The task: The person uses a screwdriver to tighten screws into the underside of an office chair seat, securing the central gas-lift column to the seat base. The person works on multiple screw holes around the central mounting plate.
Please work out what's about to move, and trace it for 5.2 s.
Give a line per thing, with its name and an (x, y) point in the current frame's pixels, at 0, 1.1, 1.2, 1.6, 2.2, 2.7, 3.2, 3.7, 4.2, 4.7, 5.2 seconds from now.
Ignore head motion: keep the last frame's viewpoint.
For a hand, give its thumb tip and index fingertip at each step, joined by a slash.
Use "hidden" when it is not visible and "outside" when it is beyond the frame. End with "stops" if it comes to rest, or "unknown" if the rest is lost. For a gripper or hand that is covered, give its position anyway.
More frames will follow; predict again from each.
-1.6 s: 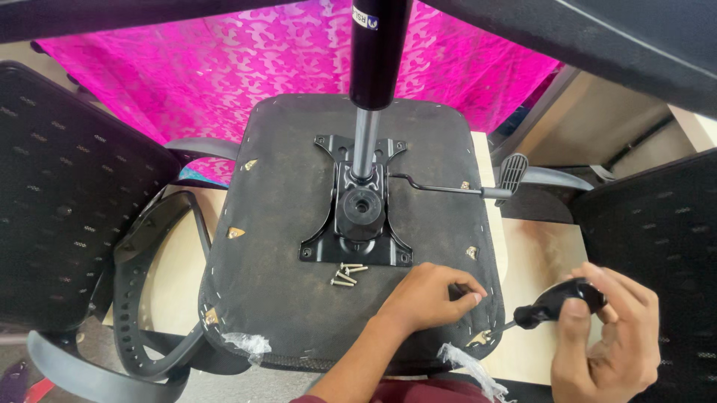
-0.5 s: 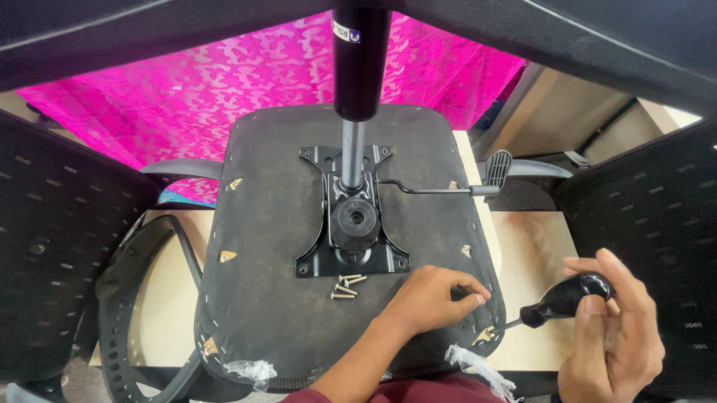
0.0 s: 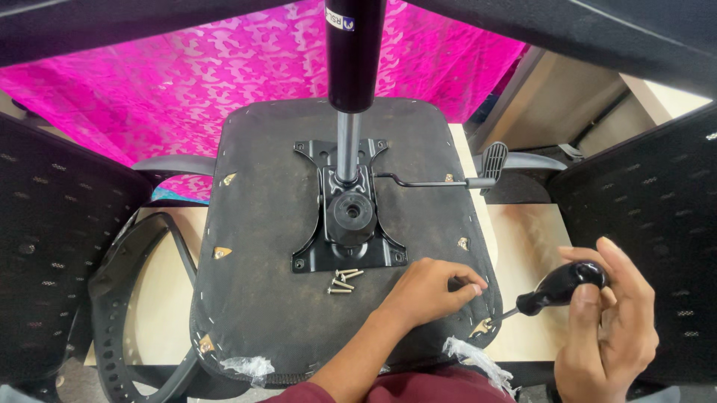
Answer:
black-handled screwdriver: (549, 292) (548, 294) (550, 293) (555, 291) (557, 294) (560, 289) (560, 286) (555, 287) (564, 271) (562, 273) (543, 267)
left hand: (477, 291)/(481, 283) (498, 302)/(510, 283) (533, 295)/(549, 254) (553, 320)/(554, 282) (569, 327)/(574, 267) (572, 316)/(583, 269) (565, 310)/(571, 265) (554, 315)/(555, 278) (546, 303)/(548, 255) (541, 311)/(535, 261) (555, 294)/(553, 246)
right hand: (582, 283)/(600, 251) (564, 279)/(586, 253) (577, 272)/(596, 242) (568, 279)/(591, 252) (582, 274)/(600, 249) (595, 279)/(605, 253) (591, 277)/(592, 244) (578, 274)/(589, 246) (548, 264)/(574, 240) (549, 259)/(577, 236) (563, 244)/(585, 213)

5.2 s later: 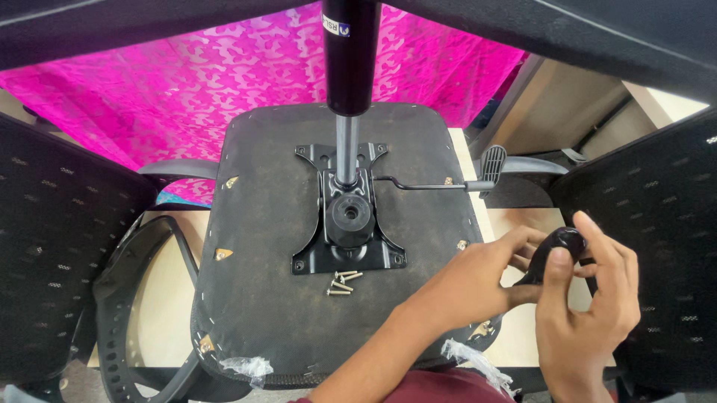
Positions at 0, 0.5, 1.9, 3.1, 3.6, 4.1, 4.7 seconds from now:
black-handled screwdriver: (539, 266) (548, 272) (549, 273) (552, 270) (558, 276) (555, 275) (549, 282)
left hand: (551, 294)/(549, 245) (551, 302)/(559, 254) (553, 301)/(543, 254) (556, 302)/(564, 255) (560, 306)/(564, 265) (563, 307)/(554, 258) (559, 313)/(564, 253)
right hand: (558, 243)/(580, 213) (571, 259)/(587, 229) (573, 247)/(585, 223) (576, 268)/(595, 229) (582, 262)/(588, 227) (574, 268)/(600, 234) (564, 258)/(594, 233)

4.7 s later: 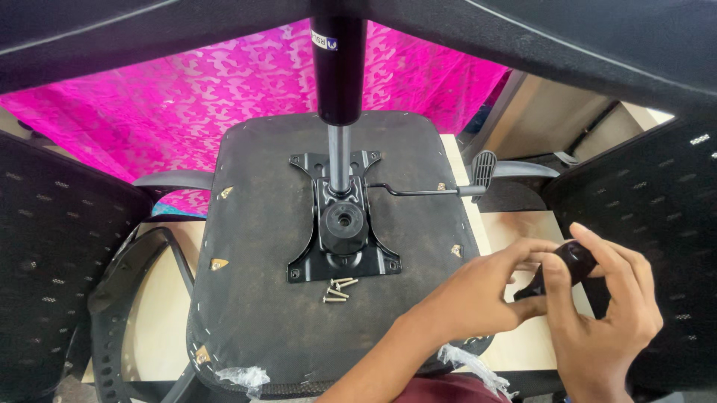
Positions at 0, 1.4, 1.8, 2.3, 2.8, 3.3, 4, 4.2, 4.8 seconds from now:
black-handled screwdriver: (540, 281) (551, 270) (546, 272) (554, 275) (551, 276) (544, 276) (551, 271) (560, 263) (553, 276)
left hand: (550, 311)/(553, 253) (560, 300)/(558, 255) (555, 301)/(554, 252) (565, 305)/(557, 260) (557, 304)/(550, 255) (554, 307)/(546, 257) (557, 302)/(561, 251) (552, 303)/(542, 257) (555, 308)/(554, 255)
right hand: (553, 257)/(580, 231) (576, 257)/(602, 226) (572, 260)/(598, 223) (578, 253)/(584, 226) (573, 256)/(587, 227) (552, 255)/(584, 225) (574, 259)/(593, 224) (552, 254)/(581, 228) (577, 254)/(614, 220)

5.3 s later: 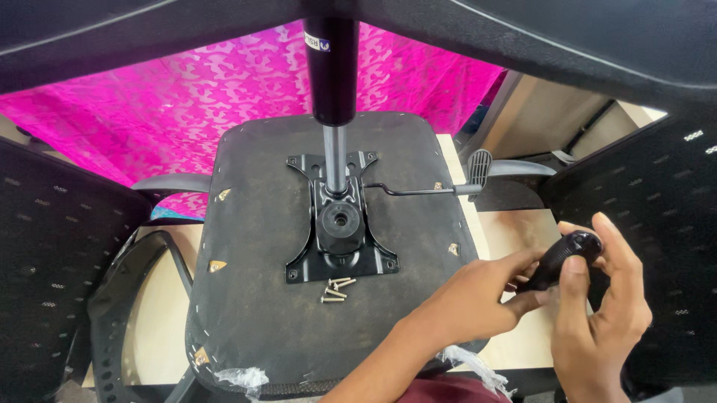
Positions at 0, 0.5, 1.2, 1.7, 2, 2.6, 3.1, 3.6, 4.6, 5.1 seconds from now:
left hand: (550, 302)/(552, 258) (557, 307)/(562, 263) (557, 310)/(541, 265) (558, 315)/(551, 261) (552, 310)/(536, 269) (553, 313)/(549, 257) (548, 309)/(542, 275) (551, 307)/(550, 268) (559, 310)/(544, 271) (552, 304)/(546, 273)
right hand: (572, 257)/(600, 220) (586, 266)/(607, 227) (555, 255)/(594, 227) (572, 252)/(595, 224) (554, 254)/(593, 224) (569, 252)/(594, 227) (575, 261)/(599, 226) (587, 265)/(612, 228) (583, 258)/(598, 232) (597, 264)/(604, 228)

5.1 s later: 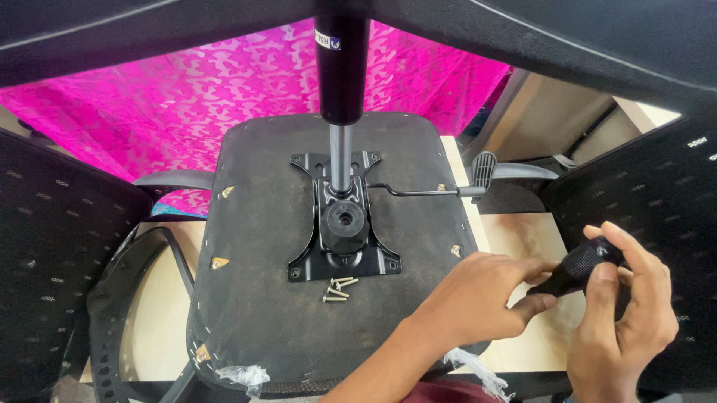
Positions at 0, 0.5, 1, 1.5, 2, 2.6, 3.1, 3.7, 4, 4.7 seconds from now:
black-handled screwdriver: (563, 279) (554, 274) (551, 284) (559, 288) (569, 280) (566, 276) (569, 275) (571, 277) (575, 274) (580, 271)
left hand: (556, 305)/(551, 274) (556, 301)/(552, 265) (541, 334)/(537, 277) (495, 346)/(488, 332) (501, 350)/(483, 330) (494, 343)/(483, 325) (497, 338)/(479, 324) (487, 342)/(486, 330) (488, 344)/(485, 330) (496, 338)/(479, 319)
right hand: (603, 266)/(610, 231) (578, 258)/(604, 223) (580, 258)/(604, 229) (608, 259)/(630, 226) (626, 255)/(651, 226) (627, 250)/(642, 226) (632, 246)/(648, 226) (633, 250)/(648, 226) (641, 247)/(662, 228) (650, 249)/(670, 227)

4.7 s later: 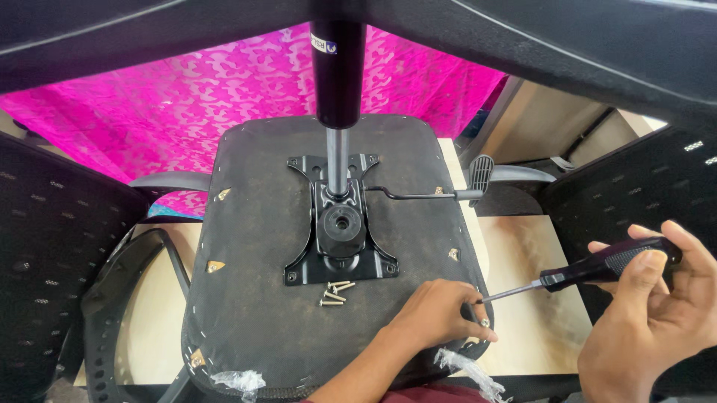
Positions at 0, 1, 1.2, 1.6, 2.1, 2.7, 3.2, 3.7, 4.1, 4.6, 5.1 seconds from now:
black-handled screwdriver: (576, 274) (517, 266) (512, 261) (511, 260) (529, 245) (501, 225) (498, 225) (500, 223) (503, 220) stops
silver screw: (485, 322) hidden hidden hidden hidden (331, 279) stops
left hand: (494, 341)/(477, 322) (362, 297)/(357, 288) (359, 290)/(354, 283) (337, 275)/(333, 271) (338, 279)/(335, 270) (453, 271)/(453, 258) (454, 267)/(450, 254) (456, 266)/(454, 244) stops
right hand: (646, 252)/(666, 230) (540, 249)/(555, 223) (527, 248)/(543, 220) (516, 249)/(547, 213) (526, 244)/(575, 205) (501, 220)/(538, 183) (505, 210)/(531, 186) (513, 211)/(529, 184) (520, 207)/(532, 177) (531, 186)/(541, 153) (518, 186)/(528, 160)

